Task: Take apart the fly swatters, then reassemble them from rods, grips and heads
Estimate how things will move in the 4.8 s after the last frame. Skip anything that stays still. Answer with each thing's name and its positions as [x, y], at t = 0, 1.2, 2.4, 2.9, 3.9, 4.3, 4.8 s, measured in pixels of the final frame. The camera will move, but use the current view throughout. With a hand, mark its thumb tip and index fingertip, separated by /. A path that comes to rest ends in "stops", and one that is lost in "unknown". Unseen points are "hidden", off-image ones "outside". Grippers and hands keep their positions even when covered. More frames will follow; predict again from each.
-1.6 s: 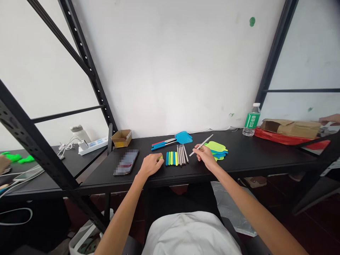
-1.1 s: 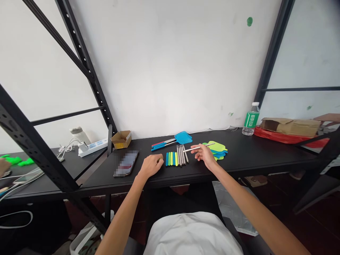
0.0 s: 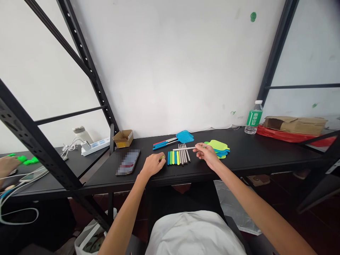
silver metal rod: [188, 148] [182, 155] stops
right hand: [195, 145]/[196, 147] [189, 151]/[188, 152] [189, 152]/[188, 151] [189, 152]/[188, 152] [190, 150]/[189, 152] [190, 150]/[190, 151] [191, 148]/[192, 156]

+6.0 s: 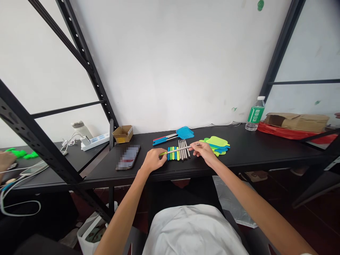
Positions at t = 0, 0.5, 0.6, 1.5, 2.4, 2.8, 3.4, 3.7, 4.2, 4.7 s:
right hand: [191, 144]/[190, 146] [191, 145]/[190, 146] [191, 145]/[189, 146] [190, 146]/[189, 147] [190, 145]/[190, 152] [191, 144]/[190, 146] [193, 143]/[192, 143] [193, 143]/[193, 145] [192, 142]/[196, 150] [192, 143]/[191, 148]

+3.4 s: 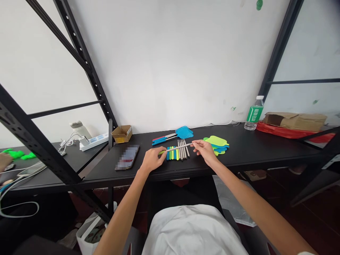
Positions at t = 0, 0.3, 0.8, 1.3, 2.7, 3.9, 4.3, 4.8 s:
silver metal rod: [183, 146] [183, 146] [183, 148] [180, 147] [190, 143] [185, 148] [186, 151] [189, 151]
left hand: [166, 152]/[167, 152] [166, 153]/[167, 152] [166, 154]/[168, 153] [164, 154]/[163, 155] [163, 151]/[158, 157] [151, 150]/[154, 157] [153, 152]/[156, 158] [155, 153]/[157, 161]
right hand: [192, 143]/[192, 143] [192, 143]/[192, 145] [192, 142]/[196, 150] [191, 143]/[190, 148] [201, 137]/[202, 140] [198, 144]/[199, 147] [201, 148]/[201, 155] [201, 145]/[205, 156]

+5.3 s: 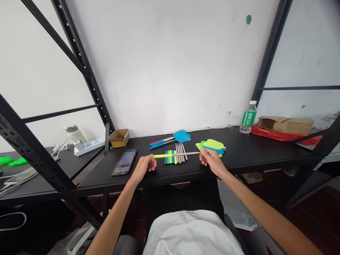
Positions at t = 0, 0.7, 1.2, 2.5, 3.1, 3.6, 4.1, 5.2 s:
silver metal rod: [188, 154] [187, 155] [186, 154] [185, 154] [187, 155] [186, 161] [186, 157] [186, 157]
left hand: [154, 155]/[155, 167] [157, 156]/[156, 157] [159, 159]/[159, 156] stops
right hand: [201, 149]/[201, 157] [197, 154]/[196, 153] [198, 154]/[196, 152] [198, 154]/[196, 152] [198, 152]/[198, 159] [196, 156]/[195, 153] [194, 160]/[193, 158] [195, 157]/[195, 159]

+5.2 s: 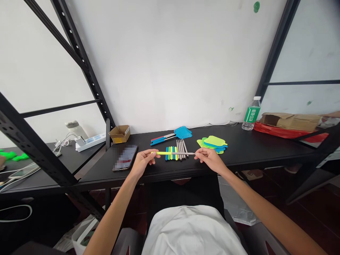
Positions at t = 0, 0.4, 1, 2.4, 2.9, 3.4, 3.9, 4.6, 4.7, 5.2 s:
left hand: [156, 152]/[159, 151] [157, 152]/[159, 151] [155, 149]/[152, 161] [157, 152]/[156, 161] [157, 152]/[158, 161] [158, 152]/[157, 162] [157, 152]/[157, 162] [159, 153]/[160, 156] [159, 153]/[160, 158] [160, 153]/[159, 162]
right hand: [196, 153]/[196, 155] [198, 150]/[199, 160] [200, 148]/[199, 157] stops

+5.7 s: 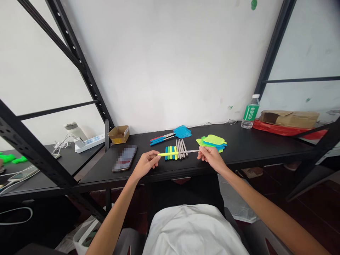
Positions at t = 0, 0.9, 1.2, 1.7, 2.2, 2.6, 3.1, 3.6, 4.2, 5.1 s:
left hand: [160, 156]/[161, 157] [160, 154]/[159, 162] [160, 155]/[161, 160] [162, 158]/[162, 158] [162, 157]/[162, 157] [158, 153]/[159, 163] [157, 152]/[151, 166] [157, 152]/[151, 166] [158, 152]/[156, 164] [161, 155]/[160, 161]
right hand: [200, 146]/[198, 155] [199, 146]/[198, 155] [199, 146]/[198, 155] [199, 147]/[199, 157] [199, 147]/[201, 159] [197, 149]/[197, 157] [196, 155]/[201, 165] [197, 154]/[202, 166] stops

